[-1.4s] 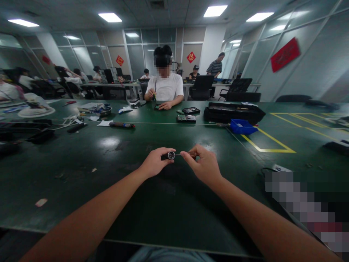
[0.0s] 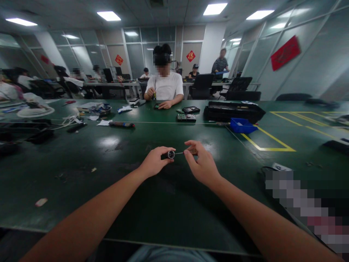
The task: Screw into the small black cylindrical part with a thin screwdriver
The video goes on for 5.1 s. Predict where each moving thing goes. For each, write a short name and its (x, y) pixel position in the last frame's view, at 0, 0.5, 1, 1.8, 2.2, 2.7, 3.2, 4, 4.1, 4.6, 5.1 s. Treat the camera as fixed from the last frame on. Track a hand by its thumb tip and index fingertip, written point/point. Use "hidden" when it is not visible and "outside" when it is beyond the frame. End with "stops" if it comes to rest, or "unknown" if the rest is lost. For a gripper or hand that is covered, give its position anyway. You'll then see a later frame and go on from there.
small black cylindrical part: (169, 155) (168, 153) (168, 153) (168, 155) (168, 155) (168, 156) (169, 156) (169, 158) (169, 157) (166, 153) (159, 149)
left hand: (173, 160)/(176, 150) (172, 158)/(175, 148) (170, 157)/(174, 148) (170, 159)/(175, 149) (170, 160)/(175, 150) (170, 160)/(176, 151) (170, 161)/(176, 151) (171, 163)/(177, 153) (171, 163)/(176, 153) (174, 154)/(171, 152) (177, 163)/(176, 161)
right hand: (186, 151)/(185, 144) (190, 146)/(187, 146) (196, 142)/(192, 145) (188, 147)/(185, 147) (185, 150)/(184, 149) (188, 148)/(185, 148) (188, 148)/(186, 150) (185, 150)/(184, 151) (186, 150)/(185, 151) stops

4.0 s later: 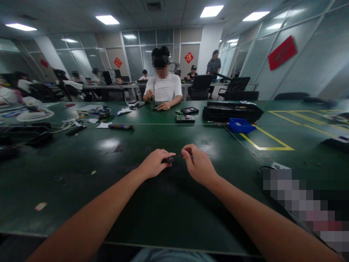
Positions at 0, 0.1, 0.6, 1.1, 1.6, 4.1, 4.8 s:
small black cylindrical part: (168, 159) (168, 159) (165, 154) (158, 151) (152, 147) hidden hidden
left hand: (170, 164)/(176, 154) (170, 164)/(175, 154) (173, 155)/(170, 153) (176, 164)/(176, 162) (154, 138)/(156, 141) unknown

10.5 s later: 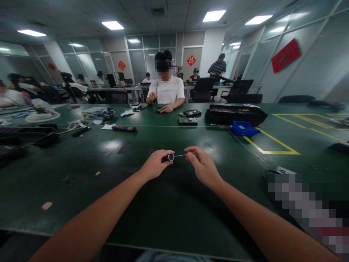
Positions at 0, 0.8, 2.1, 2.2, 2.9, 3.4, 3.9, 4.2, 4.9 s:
thin screwdriver with red handle: (185, 155) (191, 153) (190, 151) (191, 152) (190, 152) (187, 155) (190, 152) (190, 154) (194, 151)
right hand: (189, 152)/(185, 151) (199, 145)/(196, 148) (197, 145)/(193, 148) (197, 145)/(195, 148) (194, 146)/(191, 149) (190, 151)/(187, 150) (195, 145)/(191, 149) (193, 147)/(189, 149) (199, 143)/(195, 148)

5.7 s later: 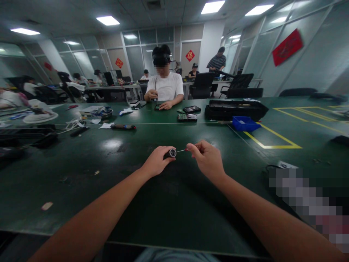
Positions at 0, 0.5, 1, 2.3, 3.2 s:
small black cylindrical part: (171, 154) (171, 154) (171, 153) (161, 145) (150, 148)
left hand: (174, 158)/(176, 149) (175, 159)/(177, 150) (175, 158)/(177, 150) (171, 144)/(168, 146) (156, 141)/(158, 142)
right hand: (189, 144)/(191, 150) (193, 143)/(190, 144) (199, 139)/(195, 143) (196, 142)/(193, 145) (196, 143)/(192, 146)

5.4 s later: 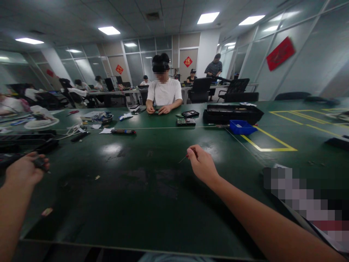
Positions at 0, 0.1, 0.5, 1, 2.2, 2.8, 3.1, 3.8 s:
small black cylindrical part: hidden hidden (109, 144) (172, 154) (170, 158) stops
right hand: (189, 149)/(187, 152) (189, 150)/(187, 152) (189, 150)/(187, 153) (190, 149)/(188, 152) (191, 150)/(188, 148) (188, 148)/(192, 159) (186, 150)/(194, 163) (187, 152)/(182, 150)

